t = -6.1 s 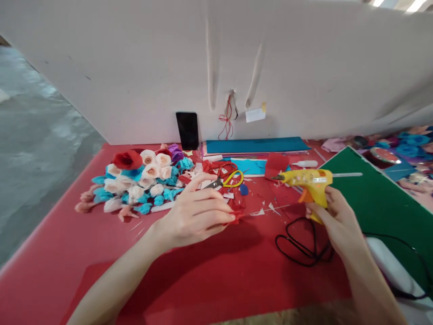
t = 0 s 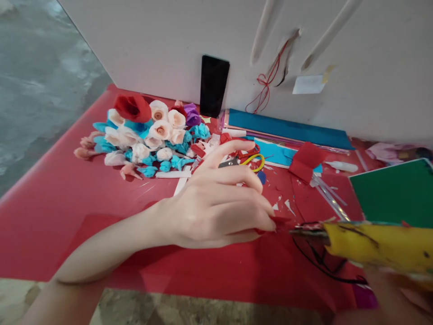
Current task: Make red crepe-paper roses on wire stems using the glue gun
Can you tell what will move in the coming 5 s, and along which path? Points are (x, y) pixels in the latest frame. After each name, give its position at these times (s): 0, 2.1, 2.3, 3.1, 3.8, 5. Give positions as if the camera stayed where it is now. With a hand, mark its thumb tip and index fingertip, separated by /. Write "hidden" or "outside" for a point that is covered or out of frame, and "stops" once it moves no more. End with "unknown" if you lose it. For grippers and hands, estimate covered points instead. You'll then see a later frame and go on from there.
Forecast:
yellow hot glue gun: hidden (332, 193) (337, 202) stops
red crepe-paper rosebud on a wire stem: (276, 225) (279, 241) (279, 241) (284, 248) (287, 248) (290, 249)
left hand: (271, 222)/(269, 230) (276, 240)/(273, 244) (277, 241)/(273, 242) (279, 246)/(278, 253) (284, 246)/(285, 250) (283, 250)/(302, 229)

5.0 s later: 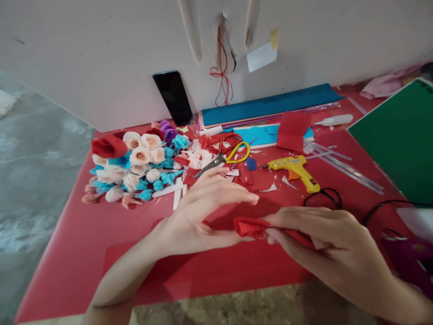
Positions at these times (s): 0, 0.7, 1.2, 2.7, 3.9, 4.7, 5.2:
red crepe-paper rosebud on a wire stem: (252, 227) (251, 229) (252, 225) (254, 222) (252, 212) (250, 211) (248, 211)
left hand: (250, 230)/(255, 206) (252, 231)/(249, 228) (253, 229)/(251, 225) (264, 237)/(260, 225) (264, 223)/(262, 216) (262, 223)/(258, 217) (257, 219)/(258, 215)
right hand: (275, 229)/(264, 230) (273, 230)/(265, 232) (269, 229)/(265, 225) (265, 234)/(260, 227) (264, 225)/(264, 221) stops

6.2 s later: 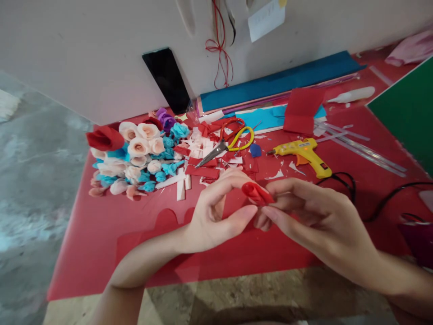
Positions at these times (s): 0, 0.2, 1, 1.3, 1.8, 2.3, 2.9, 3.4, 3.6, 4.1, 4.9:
red crepe-paper rosebud on a wire stem: (257, 193) (258, 192) (258, 194) (270, 185) (262, 189) (272, 177) (278, 174) (268, 183) (263, 185) (259, 188) (283, 165)
left hand: (263, 209)/(265, 201) (265, 211)/(263, 196) (261, 213)/(260, 211) (248, 207)/(250, 208) (270, 209)/(262, 203) (246, 194)/(248, 201) (258, 227)/(254, 229) (263, 202)/(257, 190) (265, 202)/(263, 196) (256, 197)/(256, 201) (244, 221)/(240, 226)
right hand: (266, 212)/(265, 201) (267, 209)/(266, 198) (271, 212)/(269, 200) (277, 208)/(281, 193) (273, 204)/(277, 197) (277, 199)/(282, 188) (284, 194)/(289, 179) (277, 206)/(282, 189) (271, 204)/(272, 191) (266, 202)/(271, 197) (287, 185)/(293, 173)

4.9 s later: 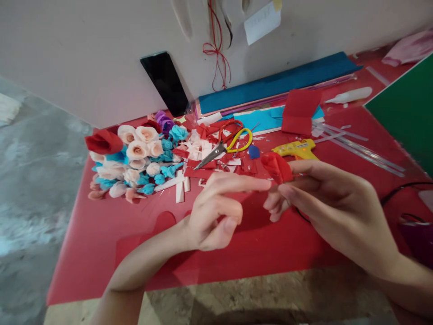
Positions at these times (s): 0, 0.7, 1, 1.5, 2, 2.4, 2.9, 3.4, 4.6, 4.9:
red crepe-paper rosebud on a wire stem: (277, 168) (257, 185) (254, 186) (266, 167) (286, 156) (293, 154) (292, 153) (293, 154) (250, 193) (248, 197)
left hand: (238, 225)/(235, 230) (256, 202)/(255, 195) (257, 198)/(250, 204) (241, 207)/(246, 209) (236, 178)/(243, 186) (247, 186)/(244, 175) (236, 174)/(222, 190) (241, 175)/(235, 161) (255, 206)/(261, 196) (254, 207)/(259, 193)
right hand: (282, 188)/(287, 176) (264, 203)/(268, 191) (260, 204)/(261, 191) (271, 184)/(274, 175) (290, 178)/(295, 166) (294, 175)/(293, 162) (296, 177)/(297, 160) (295, 176)/(297, 161) (262, 204)/(260, 196) (259, 207)/(257, 200)

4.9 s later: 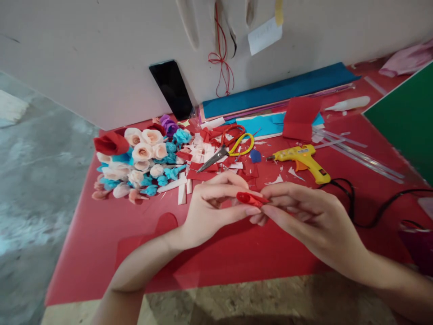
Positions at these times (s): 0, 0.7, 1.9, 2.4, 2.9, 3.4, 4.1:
red crepe-paper rosebud on a wire stem: (252, 199) (252, 200) (248, 200) (249, 213) (247, 208) (246, 207) (177, 162)
left hand: (257, 209)/(262, 195) (264, 213)/(268, 202) (260, 212)/(257, 201) (262, 222)/(266, 211) (258, 219)/(261, 207) (255, 211)/(259, 205) (188, 161)/(184, 151)
right hand: (263, 209)/(261, 202) (262, 212)/(255, 210) (260, 218)/(254, 209) (265, 213)/(260, 217) (270, 213)/(260, 215) (268, 212)/(258, 215) (279, 181)/(287, 195)

